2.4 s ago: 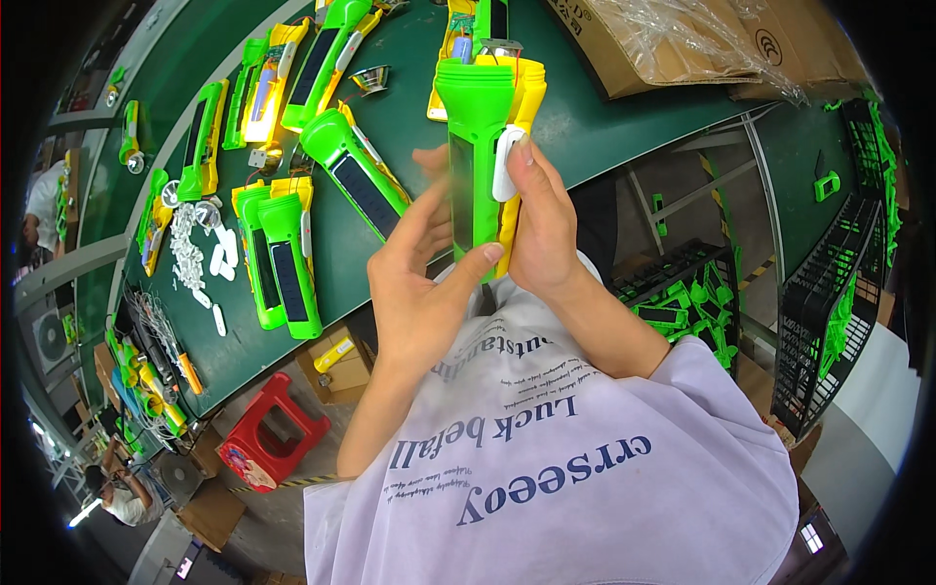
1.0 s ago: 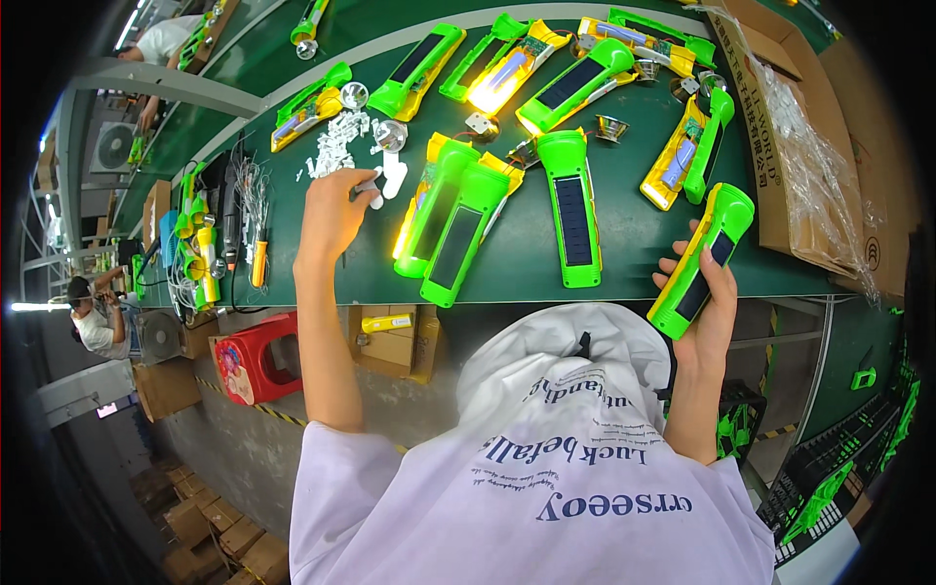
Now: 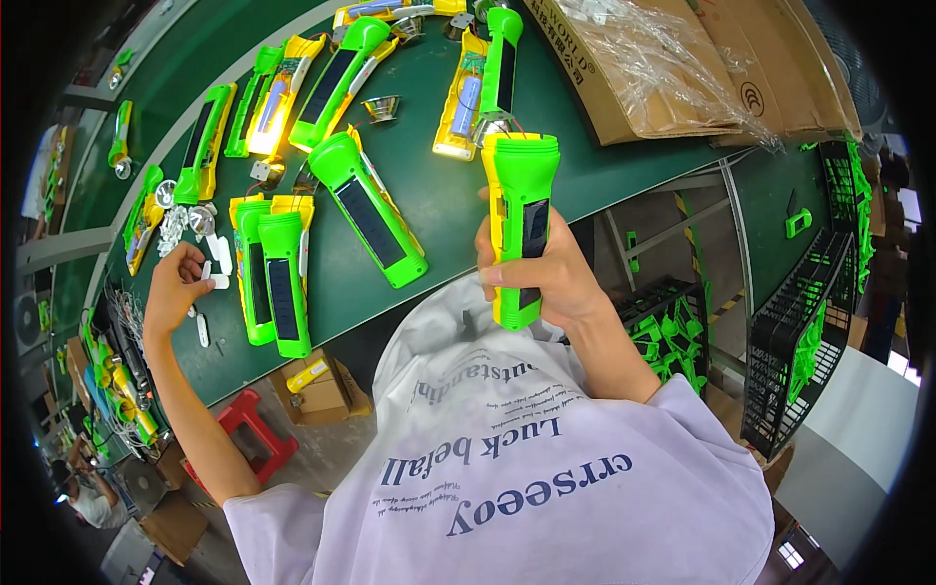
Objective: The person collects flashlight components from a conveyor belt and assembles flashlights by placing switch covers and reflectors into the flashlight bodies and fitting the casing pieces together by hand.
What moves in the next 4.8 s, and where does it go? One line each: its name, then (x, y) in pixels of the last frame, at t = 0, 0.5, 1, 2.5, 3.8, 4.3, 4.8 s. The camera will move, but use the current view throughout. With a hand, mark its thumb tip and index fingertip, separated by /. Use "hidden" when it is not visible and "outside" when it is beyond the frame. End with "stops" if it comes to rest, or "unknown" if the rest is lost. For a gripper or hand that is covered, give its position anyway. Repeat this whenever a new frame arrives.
green and yellow flashlight: (519, 227) (503, 228) (502, 234) (489, 281) (511, 254) (538, 264) (515, 282)
white oval side cover: (215, 281) (385, 274) (464, 232) hidden hidden hidden hidden
small white switch cover: hidden hidden hidden hidden (215, 227) (520, 283) (500, 285)
left hand: (208, 287)/(199, 267) (380, 294)/(350, 236) (471, 254)/(452, 216) (470, 227)/(451, 198) (217, 233)/(219, 228) (511, 299)/(504, 285) (495, 284)/(505, 254)
right hand: (491, 279)/(479, 195) (475, 288)/(470, 215) (469, 294)/(466, 205) (492, 343)/(468, 305) (532, 327)/(481, 293) (519, 357)/(469, 281) (506, 372)/(459, 316)

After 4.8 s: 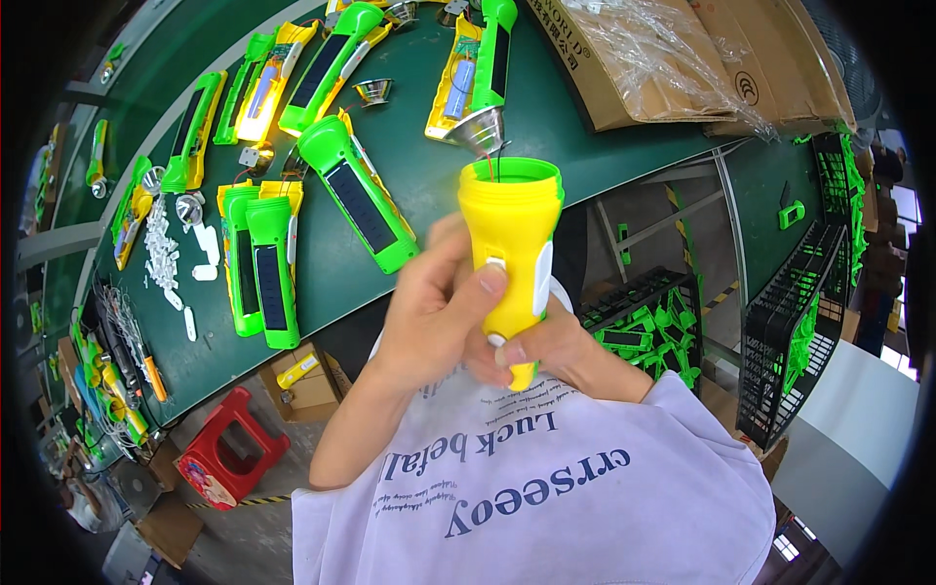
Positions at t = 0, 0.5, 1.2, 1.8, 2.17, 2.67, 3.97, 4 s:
green and yellow flashlight: (512, 263) (527, 277) (529, 280) (516, 285) (507, 267) (304, 76) (166, 58) (166, 58)
small white switch cover: (496, 268) (523, 256) (521, 266) (519, 276) (504, 259) hidden hidden hidden
left hand: (491, 266)/(501, 237) (531, 255)/(551, 240) unknown
right hand: (503, 358)/(453, 301) (522, 354)/(488, 330) (535, 359)/(494, 324) (527, 368)/(504, 352) (521, 359)/(488, 319) (562, 149)/(587, 106) (481, 151)/(483, 119) (459, 138)/(465, 90)

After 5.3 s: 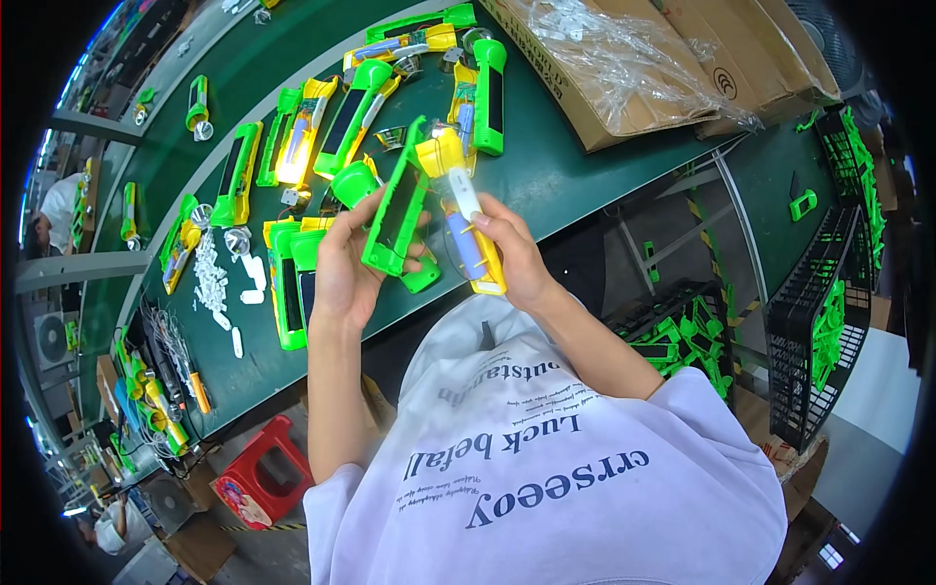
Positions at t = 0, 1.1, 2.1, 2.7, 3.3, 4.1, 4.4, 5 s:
green and yellow flashlight: (436, 209) (460, 220) (505, 226) (520, 219) (514, 229) (504, 238) stops
white oval side cover: (252, 297) (252, 297) (252, 297) (257, 296) (263, 315) stops
left hand: (362, 199)/(398, 188) (473, 268)/(432, 219) (376, 257)/(377, 235) (253, 301)/(248, 291) (271, 321)/(257, 305) (265, 331)/(259, 321) (260, 329)/(255, 311) (253, 319)/(246, 301)
right hand: (473, 213)/(449, 210) (488, 215)/(458, 215) (495, 254)/(496, 215) (499, 250)/(507, 213) (497, 261)/(503, 224) (488, 295)/(480, 249) stops

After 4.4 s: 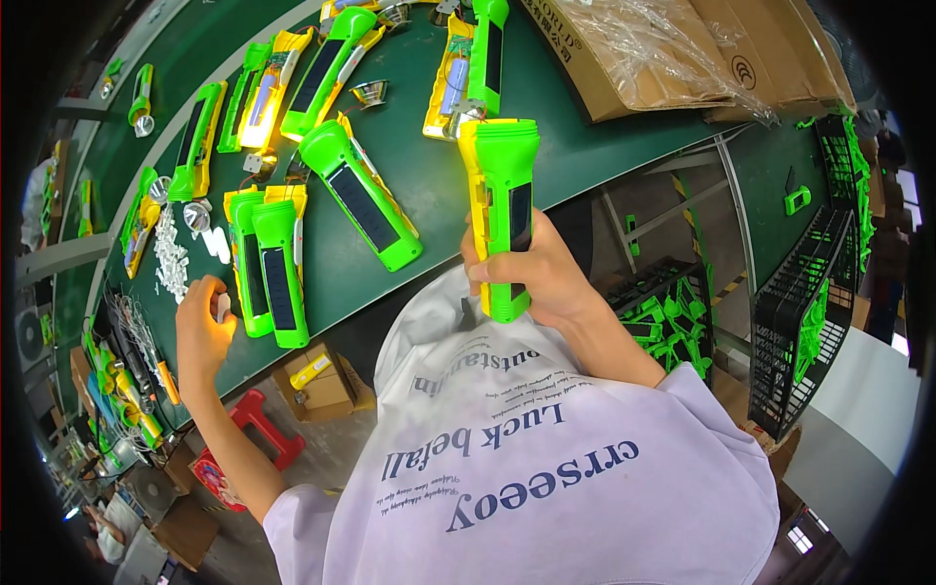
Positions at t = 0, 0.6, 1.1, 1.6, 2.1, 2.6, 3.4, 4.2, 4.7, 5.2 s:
green and yellow flashlight: (502, 216) (504, 218) (501, 218) (494, 222) (477, 233) (489, 232) (475, 236) (474, 236) (444, 250) (473, 257)
white oval side cover: (224, 306) (219, 313) (219, 313) (219, 313) (219, 313) (219, 311) (401, 263) (442, 248) hidden hidden
left hand: (226, 312)/(219, 293) (216, 306)/(208, 286) (480, 313)/(484, 273) (479, 319)/(482, 283) (322, 305)/(305, 287) (223, 316)/(208, 292) (414, 285)/(379, 235) (460, 258)/(431, 217) (474, 238)/(443, 204) (455, 215)/(431, 182)
right hand: (479, 278)/(470, 226) (485, 275)/(472, 231) (497, 278)/(458, 230) (485, 278)/(460, 236) (464, 288)/(444, 243) (465, 286)/(460, 240) (457, 307)/(441, 250) (453, 298)/(437, 241) (440, 299)/(464, 246) (479, 333)/(459, 282)

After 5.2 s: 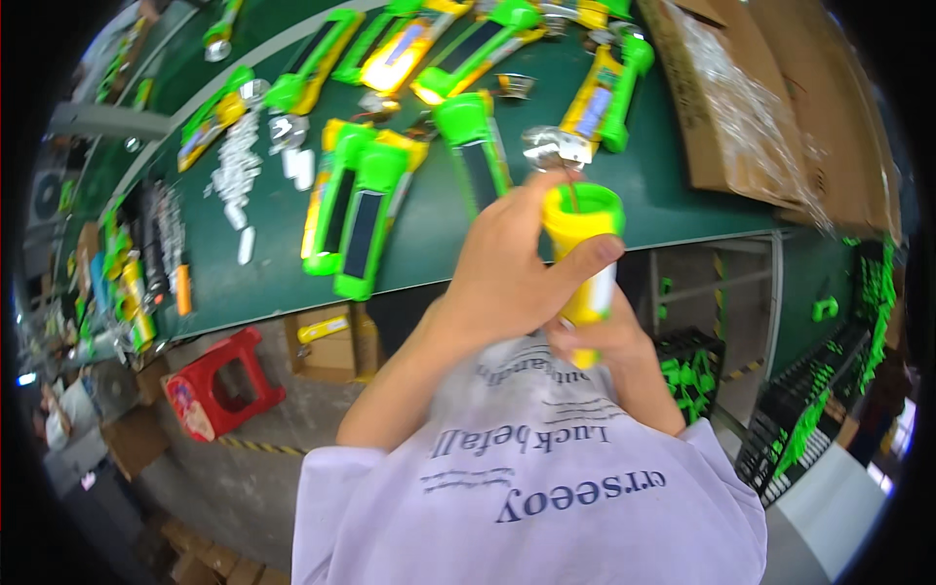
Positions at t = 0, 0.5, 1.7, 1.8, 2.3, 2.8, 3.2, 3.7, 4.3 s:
green and yellow flashlight: (585, 271) (645, 267) (617, 271) (621, 273) (623, 279) (596, 285) (595, 288) (597, 298) (599, 290)
small white switch cover: hidden hidden (582, 272) (602, 280) (610, 285) (583, 298) (586, 299) (583, 317) hidden
left hand: (595, 229)/(573, 191) (257, 154)/(253, 148) (563, 276)/(565, 258) (586, 291)/(588, 276) (601, 297)/(587, 273) (586, 296)/(598, 254) (588, 300)/(596, 256) (587, 325)/(588, 268) (600, 272)/(612, 256)
right hand: (561, 340)/(553, 289) (651, 329)/(613, 290) (603, 354)/(570, 297) (599, 354)/(569, 292) (583, 356)/(557, 285) (581, 374)/(548, 323) (584, 373)/(550, 332) (577, 385)/(538, 328) (572, 367)/(539, 323)

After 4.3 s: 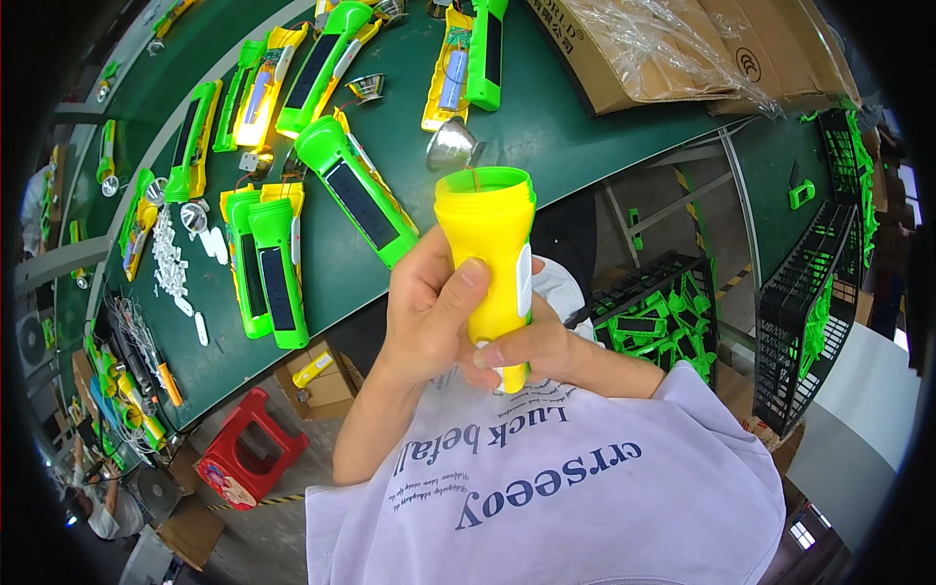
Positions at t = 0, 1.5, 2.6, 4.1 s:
green and yellow flashlight: (493, 273) (437, 286) (142, 91) (136, 88)
green and yellow flashlight with glowing lamp: hidden hidden outside (479, 197)
left hand: (471, 261)/(503, 229) (431, 313)/(346, 197) (161, 85)/(139, 107) (486, 246)/(530, 238)
right hand: (490, 362)/(448, 324) (487, 337)/(476, 290) (511, 206)/(509, 192) (518, 142)/(459, 146)

